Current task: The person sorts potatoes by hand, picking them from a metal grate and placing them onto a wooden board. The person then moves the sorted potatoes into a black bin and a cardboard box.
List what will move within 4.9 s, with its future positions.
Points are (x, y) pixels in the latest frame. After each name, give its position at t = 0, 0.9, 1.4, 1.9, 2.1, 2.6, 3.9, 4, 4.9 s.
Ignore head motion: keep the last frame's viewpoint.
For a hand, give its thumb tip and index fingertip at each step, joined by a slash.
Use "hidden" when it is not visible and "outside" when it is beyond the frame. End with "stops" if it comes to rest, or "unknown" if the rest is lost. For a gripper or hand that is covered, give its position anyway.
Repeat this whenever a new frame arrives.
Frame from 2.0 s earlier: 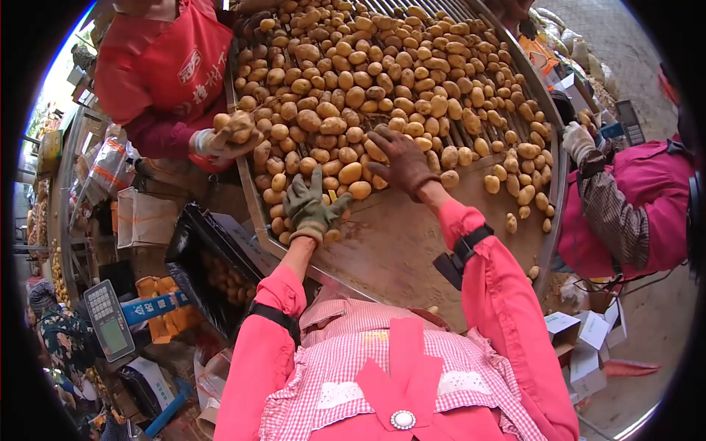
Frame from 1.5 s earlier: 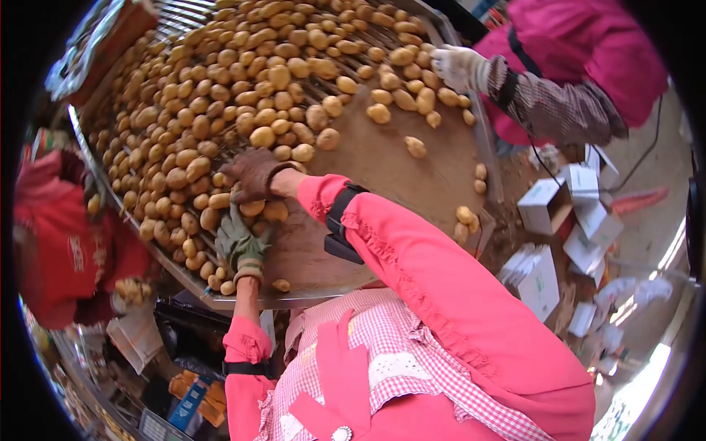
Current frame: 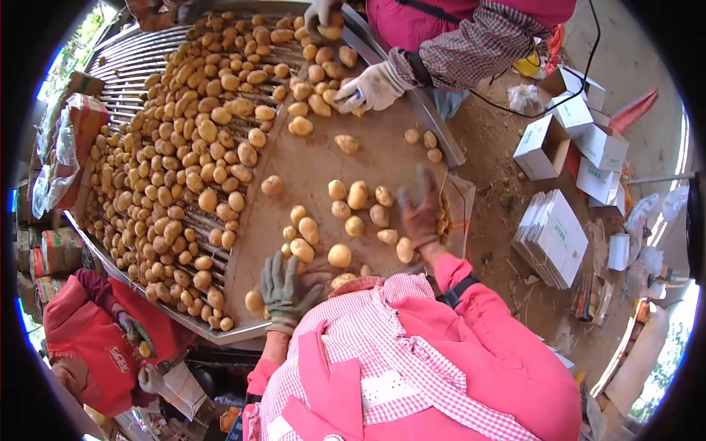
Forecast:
small tan potato: (302, 250) (302, 250) (300, 267) (286, 299) (288, 298) (272, 297) hidden hidden (281, 311)
round yellow potato: (340, 256) (340, 256) (340, 256) (340, 256) (340, 256) (340, 256) hidden hidden (282, 270)
left hand: (319, 290)/(294, 257) (306, 286)/(288, 256) (310, 273)/(295, 247) (280, 275)/(291, 270) (278, 277)/(287, 269) (257, 301)/(256, 282) (243, 335)/(244, 323) (264, 305)/(270, 289) (254, 298)/(270, 289)
right hand: (397, 194)/(420, 169) (365, 218)/(373, 188) (347, 243)/(343, 215) (352, 209)/(338, 192) (346, 240)/(330, 224) (340, 272)/(312, 259) (317, 276)/(293, 260) (313, 271)/(300, 252) (346, 227)/(337, 207)

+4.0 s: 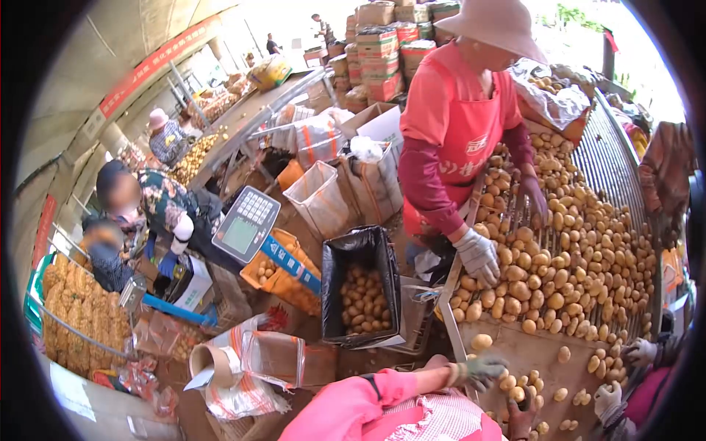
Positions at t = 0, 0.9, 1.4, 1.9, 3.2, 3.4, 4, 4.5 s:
small tan potato: hidden (487, 378) (482, 369) (485, 367) (497, 390) (499, 393) (480, 362) (480, 361)
round yellow potato: hidden (495, 364) (488, 352) (487, 345) (503, 370) (502, 370) (479, 337) (482, 339)
oval yellow potato: (489, 418) (489, 418) (489, 418) (489, 418) (492, 414) (516, 416) (492, 360) (492, 363)
long brown potato: hidden (529, 394) (529, 392) outside hidden hidden hidden hidden
left hand: (501, 368)/(508, 370) (505, 358)/(509, 371) (502, 342)/(510, 357) (506, 342)/(517, 359) (528, 374)/(524, 391) (527, 375)/(526, 393) (498, 336)/(510, 352) (498, 333)/(514, 351)
right hand: (510, 399)/(523, 387) (534, 416)/(547, 406) (522, 398)/(535, 383) outside/(556, 439) (497, 425)/(506, 412) (509, 426)/(524, 418) (523, 437)/(537, 435) (497, 424)/(510, 407)

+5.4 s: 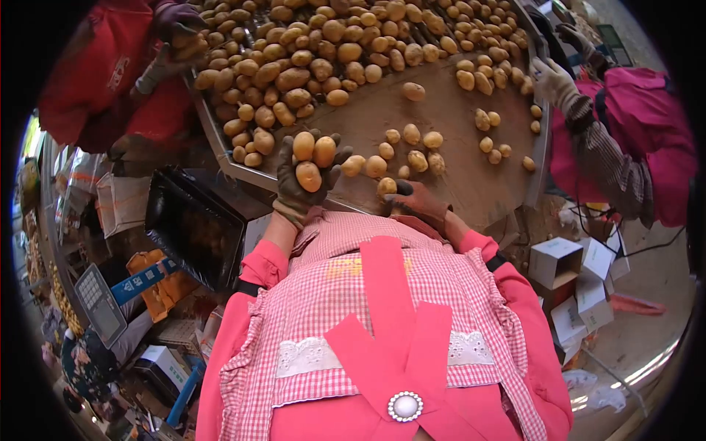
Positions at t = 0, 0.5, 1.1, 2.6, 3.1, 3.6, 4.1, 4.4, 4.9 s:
small tan potato: (309, 176) (251, 223) hidden hidden hidden hidden hidden hidden hidden
round yellow potato: (303, 146) (232, 201) hidden hidden hidden hidden hidden hidden hidden
oval yellow potato: (324, 151) (251, 193) hidden hidden hidden hidden hidden hidden hidden
pale yellow potato: (387, 187) (411, 204) (426, 205) (427, 210) (426, 210) (425, 211) (424, 212) (420, 208) (382, 173)
pair of potatoes: hidden hidden hidden hidden hidden hidden (266, 131) (292, 141) (354, 169)
left hand: (284, 140)/(316, 129) (218, 201)/(237, 185) (246, 173)/(246, 164) (267, 144)/(246, 123) (305, 126)/(277, 109) (288, 159)/(278, 144) (272, 135)/(259, 124) (294, 144)/(281, 124) (345, 148)/(372, 155)
right hand: (386, 199)/(382, 191) (399, 193)/(393, 187) (418, 189)/(407, 186) (427, 188)/(415, 185) (426, 190)/(413, 188) (427, 191)/(414, 188) (425, 189)/(413, 188) (428, 185)/(415, 183) (421, 159)/(401, 147)

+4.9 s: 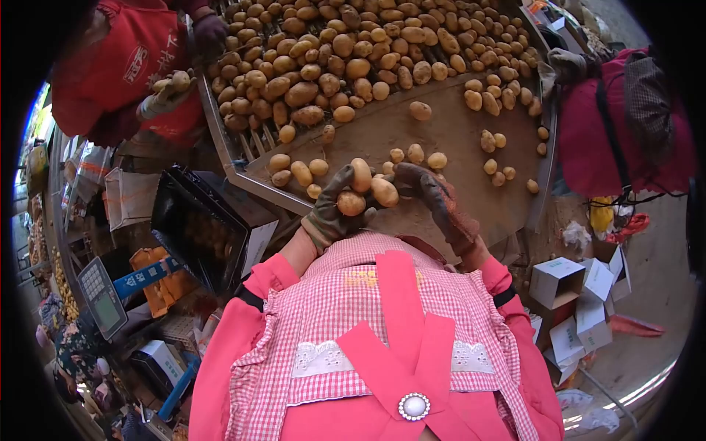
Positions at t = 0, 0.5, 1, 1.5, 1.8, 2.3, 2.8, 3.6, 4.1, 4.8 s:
pale yellow potato: (384, 192) (232, 212) hidden hidden hidden hidden hidden hidden hidden hidden
pair of potatoes: (355, 189) (220, 226) hidden hidden hidden hidden hidden hidden hidden hidden
left hand: (347, 168)/(374, 175) (197, 223)/(216, 210) (280, 176)/(261, 156) (307, 164)/(293, 144) (308, 163)/(294, 146) (309, 165)/(298, 149) stops
right hand: (421, 182)/(402, 169) (412, 200)/(410, 171) (397, 113)/(398, 86) (388, 108)/(388, 94) (347, 91)/(355, 71) (376, 51)/(371, 34) (378, 94)/(357, 79) (419, 82)/(406, 54) (428, 96)/(423, 78) (370, 135)/(374, 117)

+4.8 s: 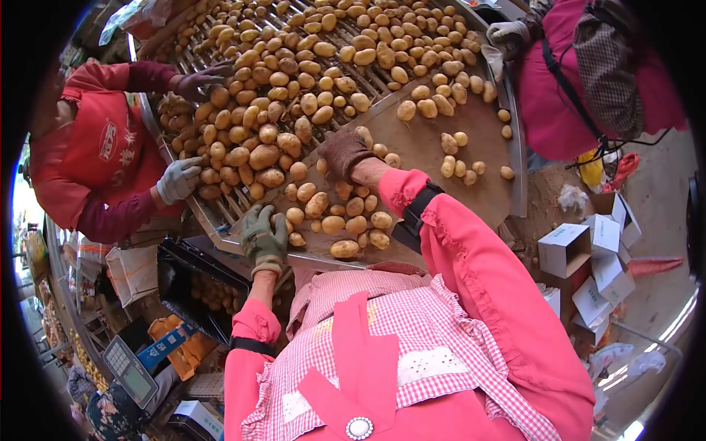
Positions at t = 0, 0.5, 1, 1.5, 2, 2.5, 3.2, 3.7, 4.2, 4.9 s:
handful of potatoes: hidden (336, 205) (263, 255) hidden hidden hidden hidden hidden hidden hidden
oblong tan potato: hidden hidden hidden (317, 203) (327, 214) (339, 227) (328, 231) (213, 303) hidden hidden
rough brown potato: hidden hidden (419, 206) (419, 206) (408, 205) (404, 210) (389, 214) (403, 199) stops
left hand: (281, 217)/(270, 208) (321, 189)/(353, 181) (231, 258)/(259, 230) (199, 282)/(200, 276) (342, 203)/(332, 185) (326, 226)/(341, 212) (320, 239)/(332, 216) (200, 297)/(208, 294) (370, 239)/(372, 226) (307, 235)/(301, 216)
right hand: (332, 174)/(331, 155) (335, 220)/(334, 186) (430, 191)/(428, 180) (438, 211)/(439, 198) (406, 217)/(414, 195) (418, 210)/(403, 201) (405, 214)/(389, 201) (429, 216)/(425, 207) (429, 209)/(431, 191) (430, 150)/(437, 125)

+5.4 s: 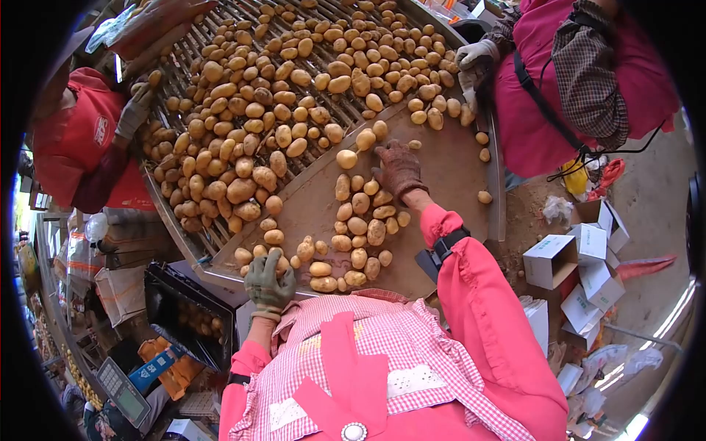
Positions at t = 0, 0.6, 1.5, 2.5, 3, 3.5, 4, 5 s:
handful of potatoes: hidden hidden (307, 242) (292, 269) (196, 336) hidden hidden hidden
left hand: (288, 270)/(278, 251) (289, 267)/(281, 253) (294, 241)/(308, 238) (271, 248)/(297, 245) (180, 346)/(183, 330) (273, 281)/(251, 259) (324, 268)/(312, 231) (356, 250)/(358, 227)
right hand: (375, 170)/(379, 148) (363, 169)/(351, 148) (319, 247)/(315, 220) (318, 295)/(289, 271) (427, 206)/(433, 188) (374, 254)/(374, 220) (369, 261)/(373, 218) (383, 255)/(386, 218)

